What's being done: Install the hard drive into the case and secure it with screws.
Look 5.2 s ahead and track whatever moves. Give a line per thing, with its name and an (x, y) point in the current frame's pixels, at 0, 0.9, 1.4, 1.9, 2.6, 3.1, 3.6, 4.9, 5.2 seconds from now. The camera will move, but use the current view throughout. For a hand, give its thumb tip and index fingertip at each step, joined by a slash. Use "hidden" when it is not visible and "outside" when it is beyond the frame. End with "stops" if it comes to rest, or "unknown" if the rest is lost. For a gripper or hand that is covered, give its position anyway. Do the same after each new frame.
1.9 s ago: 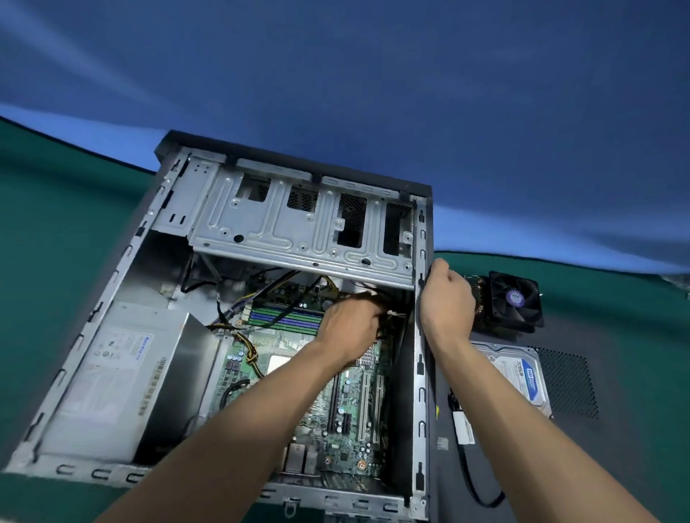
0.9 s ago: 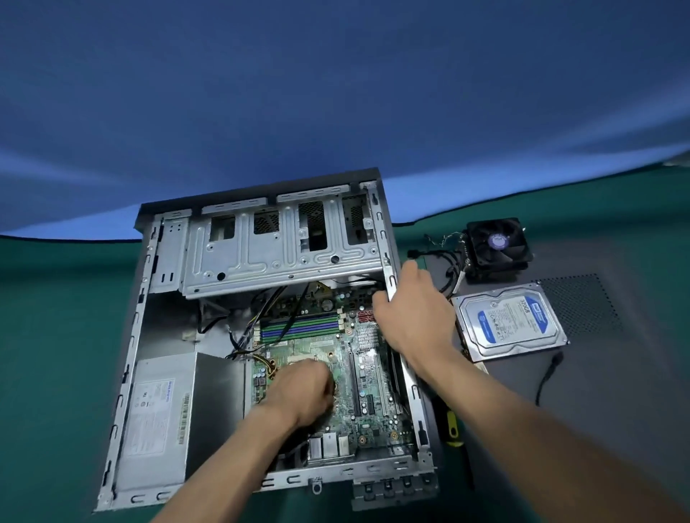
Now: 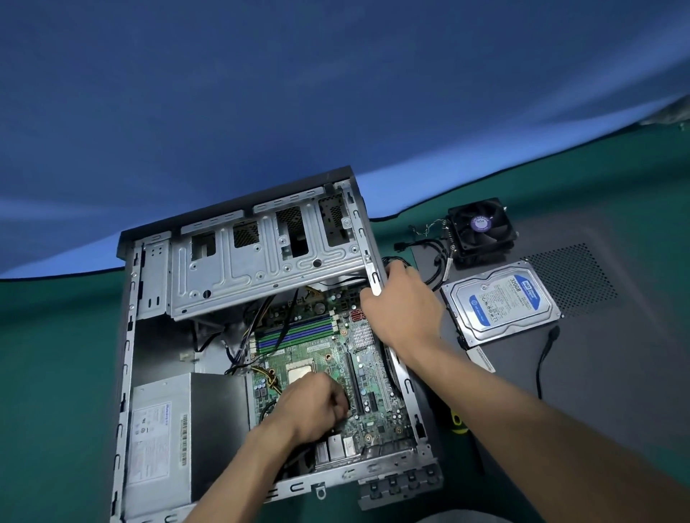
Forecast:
black cable with white tag: (296, 455) (267, 408) (268, 408) (267, 408) (267, 406) (266, 406) (267, 406) (291, 399) (296, 404)
left hand: (337, 407)/(347, 415) (342, 411)/(350, 420) (351, 410)/(346, 413) (347, 405)/(340, 412) (344, 404)/(342, 412) (338, 405)/(338, 415) (342, 405)/(345, 416) (262, 401)/(282, 400) (288, 411)/(295, 389)
right hand: (366, 284)/(387, 269) (365, 282)/(387, 267) (366, 283)/(386, 268) (366, 284)/(386, 271) (366, 283)/(387, 269) (365, 282)/(387, 269) (366, 283)/(387, 270) (314, 350)/(310, 338) (333, 395)/(330, 400)

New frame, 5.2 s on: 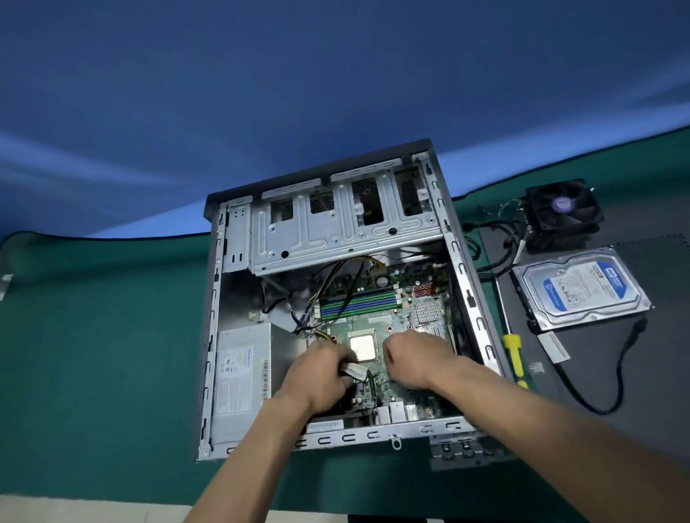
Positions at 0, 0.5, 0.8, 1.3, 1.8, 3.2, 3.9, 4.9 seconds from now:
black cable with white tag: (355, 371) (347, 378) (343, 375) (318, 379) (314, 407) hidden hidden hidden
yellow and black power cable: (325, 338) (325, 338) (327, 338) (331, 340) (334, 342) stops
left hand: (350, 375)/(356, 355) (366, 363)/(355, 379) (363, 375)/(362, 380) (367, 360)/(359, 372) (335, 398)/(330, 393) (339, 389)/(335, 381) (325, 397)/(329, 396) (347, 390)/(347, 391)
right hand: (397, 364)/(392, 369) (370, 370)/(384, 386) (383, 358)/(388, 375) (382, 352)/(382, 362) (372, 347)/(376, 362) (370, 341)/(375, 351) stops

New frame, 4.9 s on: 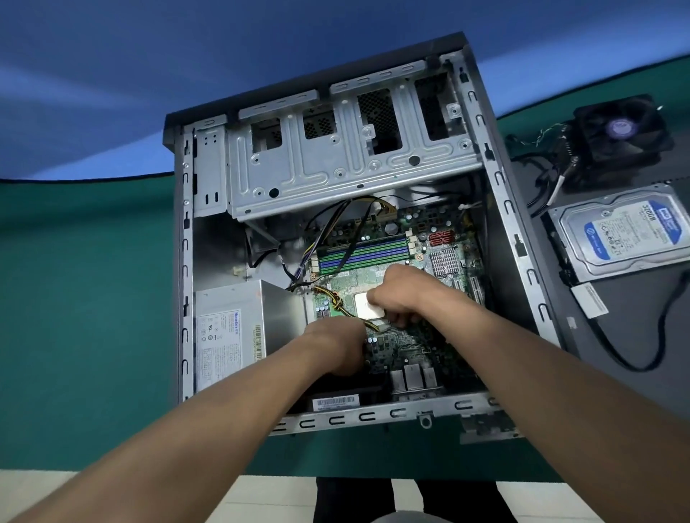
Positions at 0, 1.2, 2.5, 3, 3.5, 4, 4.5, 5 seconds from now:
yellow and black power cable: (337, 302) (358, 339) (303, 302) stops
left hand: (353, 351)/(352, 352) (348, 331)/(354, 332) (337, 337)/(331, 327) (332, 335)/(329, 328) (334, 333)/(332, 325) (335, 334)/(332, 326) (336, 332)/(334, 332) (338, 341)/(332, 337)
right hand: (380, 298)/(382, 312) (369, 340)/(358, 324) (353, 350)/(358, 354) (353, 348)/(357, 349) (355, 349)/(361, 349) (358, 349)/(362, 350) (365, 356)/(369, 360) (368, 354)/(372, 357)

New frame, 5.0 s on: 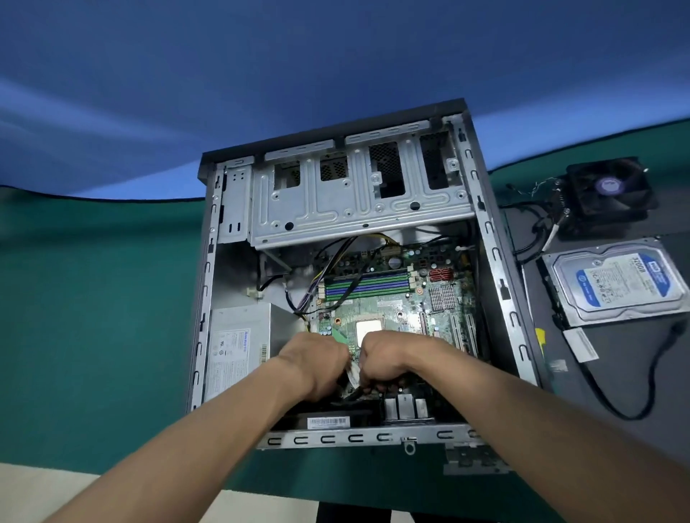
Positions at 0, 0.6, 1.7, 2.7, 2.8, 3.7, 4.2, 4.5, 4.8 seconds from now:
left hand: (337, 365)/(332, 362) (335, 368)/(327, 367) (339, 368)/(339, 365) (327, 367)/(327, 363) (329, 367)/(328, 366) (339, 367)/(339, 357) (336, 365)/(340, 367) (353, 344)/(345, 357) (422, 324)/(406, 350)
right hand: (364, 380)/(368, 384) (363, 379)/(369, 384) (360, 379)/(364, 383) (365, 382)/(373, 381) (363, 380)/(371, 378) (362, 381)/(371, 385) (373, 362)/(377, 375) (418, 342)/(412, 368) (503, 331)/(484, 353)

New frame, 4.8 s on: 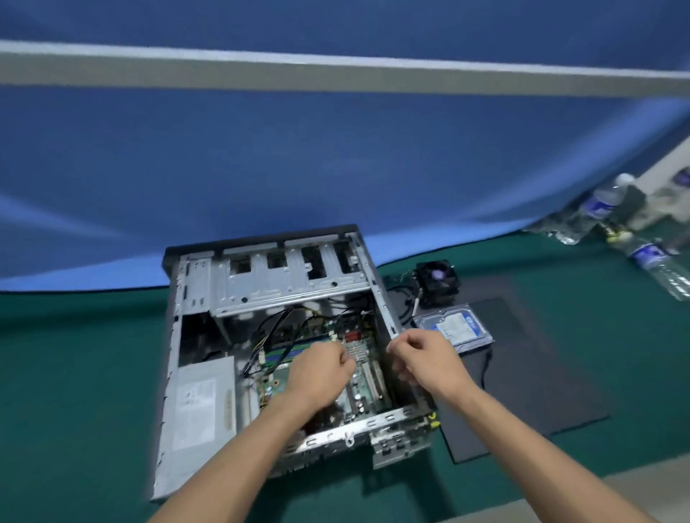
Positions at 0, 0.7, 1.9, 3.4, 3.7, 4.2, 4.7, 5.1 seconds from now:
hard drive with blue and white label: (455, 328) (446, 330) (448, 219) (327, 296) (332, 338) (341, 341) (341, 315) (341, 316)
left hand: (348, 357)/(340, 374) (416, 302)/(414, 314) (409, 189)/(421, 210) (320, 272)/(326, 283) (332, 313)/(337, 324) (342, 312)/(340, 320) (340, 274)/(337, 287) (331, 281)/(320, 303)
right hand: (395, 345)/(387, 357) (449, 346)/(428, 304) (465, 167)/(423, 198) (344, 255)/(356, 271) (358, 302)/(364, 298) (362, 321)/(363, 303) (362, 336)/(354, 313) (359, 320)/(359, 307)

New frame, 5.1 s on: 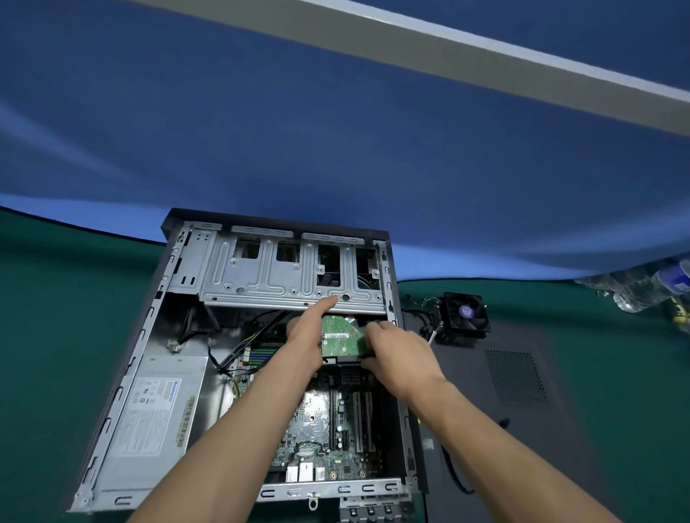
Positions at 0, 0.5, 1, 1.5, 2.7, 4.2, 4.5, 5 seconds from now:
hard drive with blue and white label: (343, 336) (346, 316) (347, 317) (346, 320) (346, 320) (346, 320) (346, 320) hidden
yellow and green screwdriver: (418, 418) (418, 418) (418, 418) (418, 418) (418, 418) (419, 424) (429, 423) (519, 306)
left hand: (342, 295)/(324, 312) (336, 305)/(324, 313) (329, 298)/(328, 312) (360, 317)/(359, 331) (407, 323)/(387, 335) (447, 349)/(439, 363) (431, 341)/(447, 356) (421, 262)/(442, 268)
right hand: (362, 351)/(367, 335) (368, 332)/(377, 328) (373, 316)/(386, 333) (429, 367)/(435, 380) (395, 352)/(390, 358) (410, 401)/(415, 402) (412, 404)/(420, 406) (483, 298)/(474, 313)

